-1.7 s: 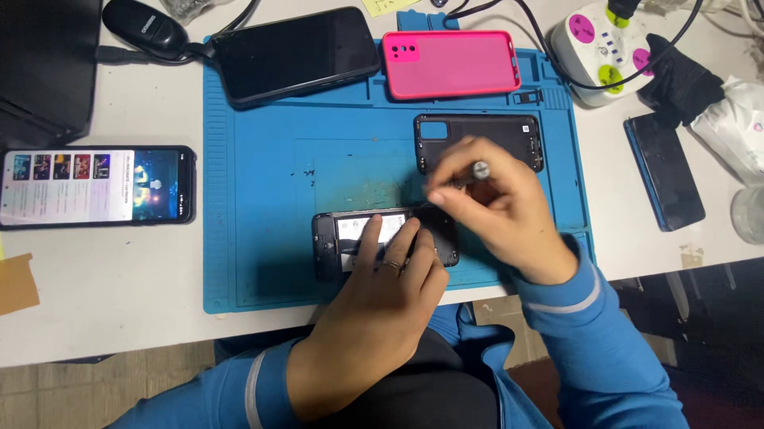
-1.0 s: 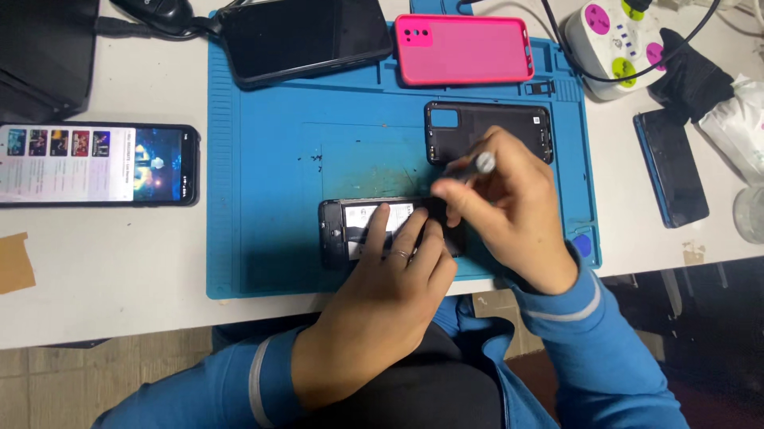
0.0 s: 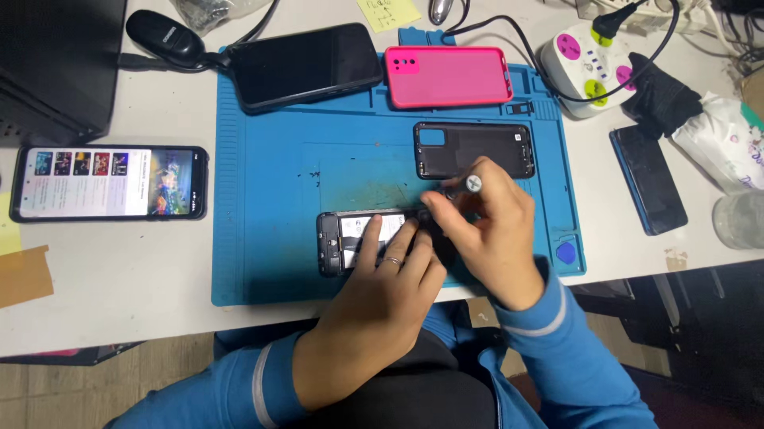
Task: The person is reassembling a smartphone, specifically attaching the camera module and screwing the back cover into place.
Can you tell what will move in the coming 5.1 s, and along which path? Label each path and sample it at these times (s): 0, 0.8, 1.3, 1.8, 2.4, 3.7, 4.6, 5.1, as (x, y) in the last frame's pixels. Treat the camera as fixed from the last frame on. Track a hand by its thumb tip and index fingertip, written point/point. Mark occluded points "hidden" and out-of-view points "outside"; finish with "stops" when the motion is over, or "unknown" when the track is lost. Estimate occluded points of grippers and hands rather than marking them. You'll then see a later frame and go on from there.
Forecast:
precision screwdriver with dark metal handle: (456, 194) (542, 219) (545, 223) (541, 224) (538, 230) (470, 283) stops
left hand: (412, 281)/(431, 256) (402, 289)/(432, 248) (288, 182)/(290, 179) (317, 187)/(313, 187) (310, 182)/(314, 183) (412, 257)/(416, 269) (425, 248)/(418, 261) (416, 247)/(419, 266)
right hand: (425, 197)/(449, 197) (550, 214)/(547, 211) (547, 217)/(543, 218) (544, 218)/(541, 219) (539, 223)/(535, 218) (478, 281)/(467, 274) stops

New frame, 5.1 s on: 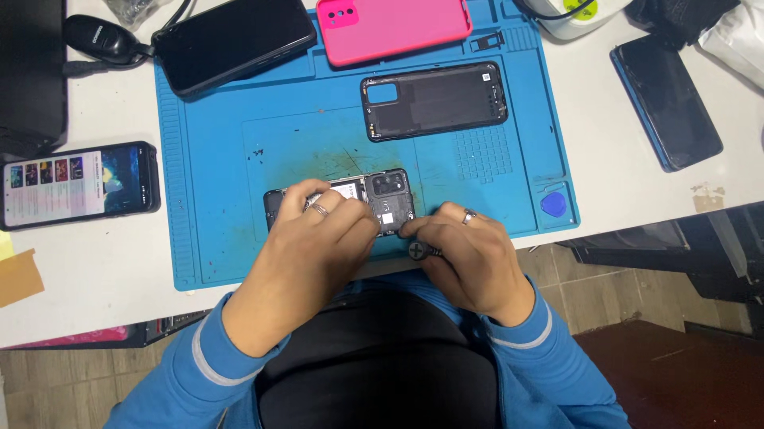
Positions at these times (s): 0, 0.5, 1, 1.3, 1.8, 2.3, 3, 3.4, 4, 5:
precision screwdriver with dark metal handle: (425, 249) (425, 248) (437, 222) (455, 209) (402, 209) (396, 210) (394, 213) (379, 225) (384, 211) (380, 221)
left hand: (357, 217)/(360, 238) (368, 224)/(366, 230) (351, 249)/(377, 222) (332, 227)/(371, 228) (328, 230)/(369, 225) (329, 227)/(370, 225) (324, 220)/(372, 224) (329, 224)/(366, 231) (323, 223)/(366, 227) (325, 230)/(367, 227)
right hand: (423, 247)/(413, 240) (426, 247)/(413, 238) (430, 234)/(418, 232) (454, 219)/(432, 202) (401, 215)/(392, 201) (393, 216)/(383, 203) (382, 221)/(374, 205) (363, 234)/(385, 221) (364, 229)/(383, 214) (361, 234)/(396, 219)

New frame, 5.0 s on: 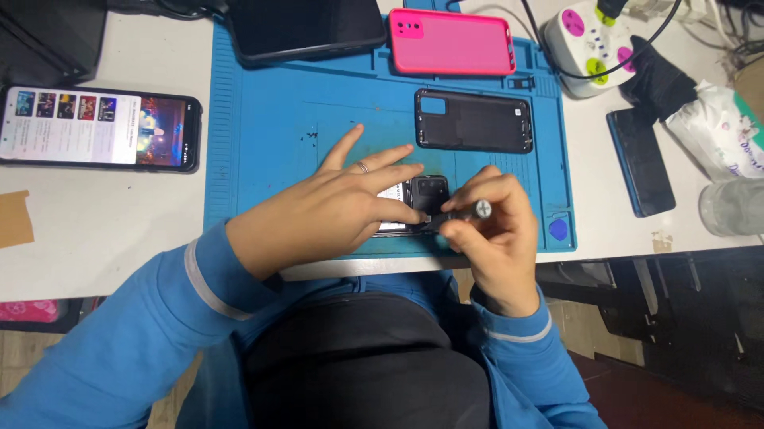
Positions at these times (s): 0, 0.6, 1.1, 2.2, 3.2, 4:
right hand: (443, 225)/(472, 216) (448, 222)/(466, 217) (454, 226)/(471, 217) (458, 222)/(460, 213) (468, 210)/(447, 198) (438, 204)/(447, 202)

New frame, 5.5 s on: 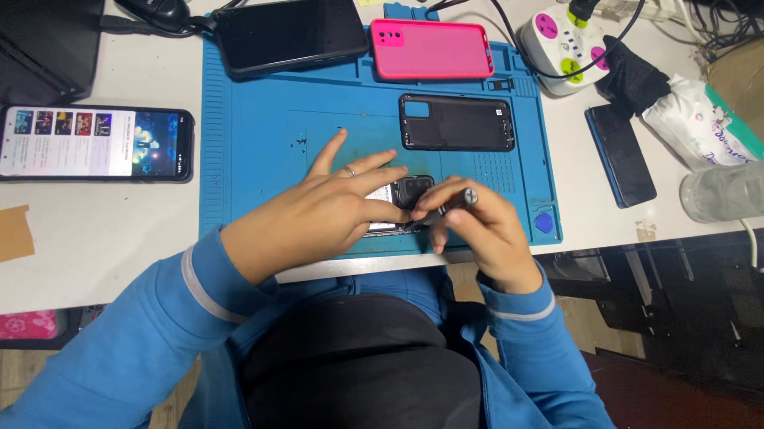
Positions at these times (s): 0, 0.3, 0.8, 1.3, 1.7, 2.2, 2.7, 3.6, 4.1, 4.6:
precision screwdriver with dark metal handle: (444, 210) (462, 202) (514, 184) (511, 188) (508, 189) (508, 182) (494, 190) stops
left hand: (363, 216)/(402, 224) (359, 221)/(408, 222) (286, 111)/(292, 93) (279, 144)/(282, 140) (294, 151)/(294, 148) (319, 142)/(317, 141) (419, 165)/(415, 165) (419, 166)/(404, 179) (418, 171)/(409, 181) (419, 175)/(416, 178)
right hand: (449, 209)/(427, 205) (443, 198)/(458, 200) (535, 169)/(513, 173) (534, 171)/(508, 171) (531, 172)/(507, 172) (521, 171)/(503, 167) (482, 188)/(476, 184) (491, 184)/(482, 183) stops

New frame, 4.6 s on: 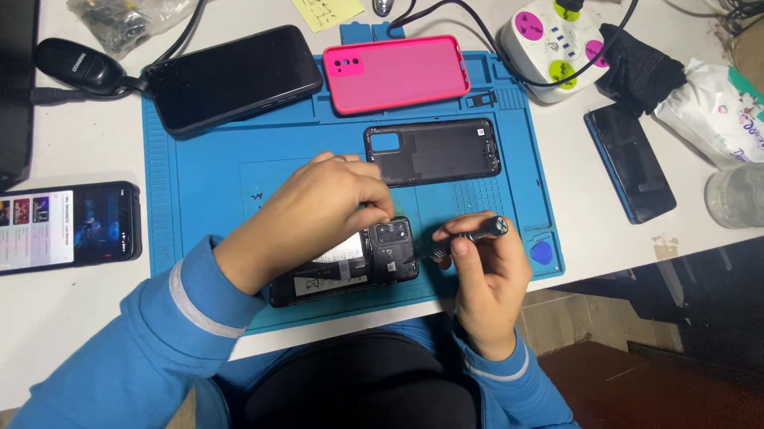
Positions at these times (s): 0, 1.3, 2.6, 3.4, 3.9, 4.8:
precision screwdriver with dark metal handle: (461, 240) (467, 238) (431, 175) (418, 182) stops
left hand: (387, 222)/(385, 225) (379, 227)/(376, 233) (373, 287)/(381, 266) (374, 287)/(374, 264) stops
right hand: (461, 238)/(453, 230) (468, 233)/(460, 228) (428, 178)/(424, 167) (412, 187)/(412, 175) stops

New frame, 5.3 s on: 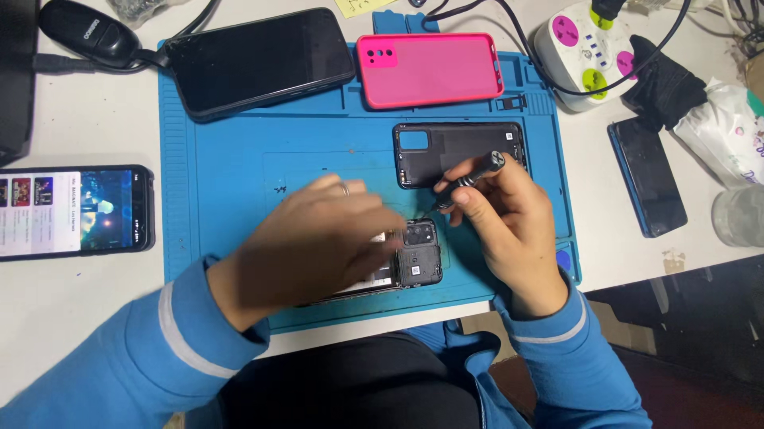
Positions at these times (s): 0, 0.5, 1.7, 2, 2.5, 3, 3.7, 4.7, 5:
precision screwdriver with dark metal handle: (461, 185) (470, 184) (463, 185) (459, 197) (455, 199) (451, 201) (458, 188) (460, 199) (461, 196)
left hand: (403, 250)/(388, 255) (384, 216)/(378, 245) (390, 221)/(382, 244) (393, 232)/(387, 245) (383, 215)/(371, 250) (381, 218)/(370, 251) (384, 258)/(403, 278) (390, 261)/(396, 281) (390, 260)/(393, 282)
right hand: (459, 189)/(454, 177) (466, 186)/(462, 176) (456, 191)/(452, 180) (446, 205)/(443, 196) (453, 202)/(462, 202) (454, 205)/(469, 204) (463, 191)/(458, 165) (466, 197)/(447, 190) (474, 196)/(454, 176)

